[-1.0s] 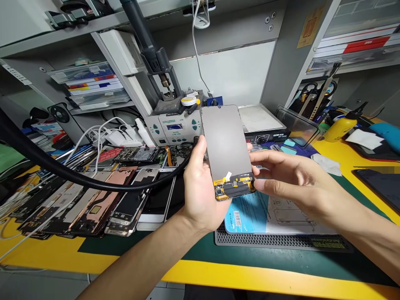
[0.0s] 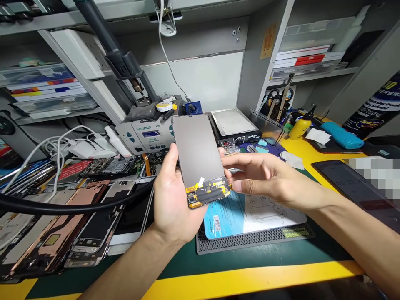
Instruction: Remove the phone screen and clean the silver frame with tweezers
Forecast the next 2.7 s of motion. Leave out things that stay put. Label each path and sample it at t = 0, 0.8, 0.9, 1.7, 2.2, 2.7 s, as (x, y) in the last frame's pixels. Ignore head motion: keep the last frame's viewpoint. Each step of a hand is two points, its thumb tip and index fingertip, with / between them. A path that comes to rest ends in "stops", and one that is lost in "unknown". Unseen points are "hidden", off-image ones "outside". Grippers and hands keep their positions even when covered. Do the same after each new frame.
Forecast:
left hand: (179, 143)/(215, 141) (179, 142)/(221, 139) (178, 142)/(221, 140) (177, 143)/(219, 140) (179, 141)/(222, 143) (177, 141)/(227, 146)
right hand: (231, 187)/(211, 168) (234, 188)/(215, 171) (235, 189)/(215, 171) (228, 194)/(216, 175) (231, 193)/(232, 182) (227, 190)/(231, 182)

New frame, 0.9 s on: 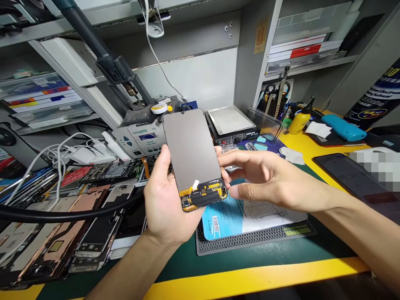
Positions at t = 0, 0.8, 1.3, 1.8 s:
left hand: (171, 145)/(214, 140) (170, 146)/(212, 141) (171, 144)/(215, 144) (169, 144)/(220, 146)
right hand: (229, 190)/(208, 173) (223, 196)/(209, 177) (226, 194)/(226, 183) (223, 192)/(225, 183)

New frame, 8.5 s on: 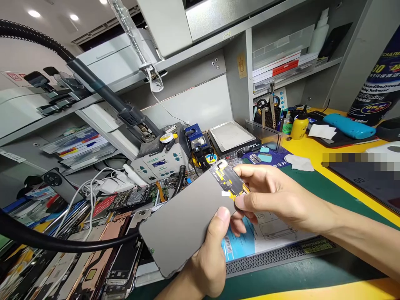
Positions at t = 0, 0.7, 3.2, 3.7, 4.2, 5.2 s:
gray phone screen panel with orange flex circuit: (191, 218) (183, 210) hidden hidden (168, 182) (157, 181)
left hand: (221, 204)/(244, 231) (208, 193)/(228, 214) unknown
right hand: (230, 202)/(230, 201) (225, 199)/(232, 209) unknown

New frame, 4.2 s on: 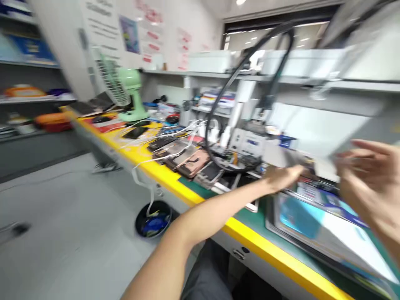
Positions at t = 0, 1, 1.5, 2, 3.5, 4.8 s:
gray phone screen panel with orange flex circuit: (283, 156) (285, 150) (298, 156) (301, 160) (306, 159) (285, 164)
metal tweezers: hidden hidden hidden hidden outside (378, 197)
left hand: (304, 161)/(305, 172) (299, 168)/(304, 164) (321, 163)/(317, 171) (324, 165)/(319, 174) (327, 160)/(316, 167) (298, 174)/(292, 161)
right hand: (335, 161)/(342, 149) (344, 191)/(346, 193) (339, 213)/(339, 211) (344, 212)/(345, 209) outside (343, 189)/(351, 193)

